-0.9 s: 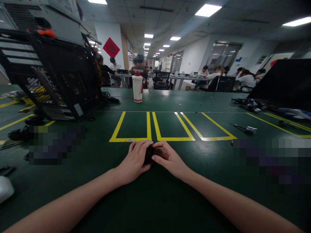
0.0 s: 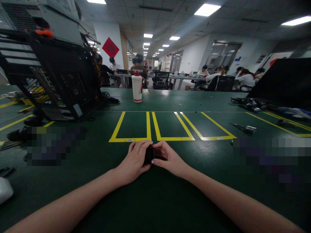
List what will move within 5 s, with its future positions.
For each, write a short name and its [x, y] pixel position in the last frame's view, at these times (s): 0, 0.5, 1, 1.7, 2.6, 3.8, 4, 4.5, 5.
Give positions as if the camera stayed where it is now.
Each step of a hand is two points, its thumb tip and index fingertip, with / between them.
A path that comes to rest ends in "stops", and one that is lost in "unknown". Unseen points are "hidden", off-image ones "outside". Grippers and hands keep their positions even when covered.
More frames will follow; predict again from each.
right hand: [154, 163]/[154, 149] [154, 156]/[152, 148] [154, 156]/[153, 147] [154, 157]/[153, 146] [154, 162]/[153, 148] [155, 161]/[153, 150] [155, 159]/[153, 149] [154, 162]/[152, 148] [154, 161]/[152, 147]

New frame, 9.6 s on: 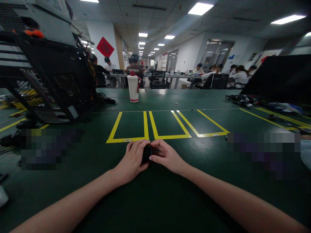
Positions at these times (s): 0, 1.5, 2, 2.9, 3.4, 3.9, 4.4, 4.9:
black computer mouse: [147, 153] [147, 154] [147, 154] [146, 155] [147, 162] [145, 164] stops
left hand: [146, 162]/[151, 144] [146, 161]/[151, 144] [146, 162]/[151, 144] [147, 162]/[150, 144] [147, 168]/[149, 150] [147, 170]/[148, 152] stops
right hand: [152, 159]/[150, 147] [152, 162]/[152, 149] [152, 159]/[150, 147] [152, 154]/[150, 148] [153, 170]/[150, 155] [152, 171]/[149, 155] [152, 171]/[151, 158] [152, 171]/[150, 160]

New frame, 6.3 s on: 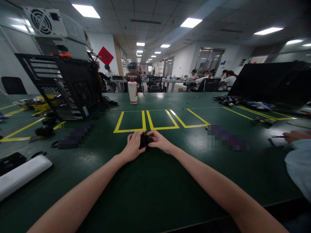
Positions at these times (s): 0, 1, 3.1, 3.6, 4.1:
black computer mouse: [144, 140] [144, 141] hidden hidden [115, 162]
right hand: [149, 146]/[148, 136] [147, 150]/[145, 136] [186, 167]/[183, 156] [182, 172]/[177, 162] [155, 152]/[152, 150]

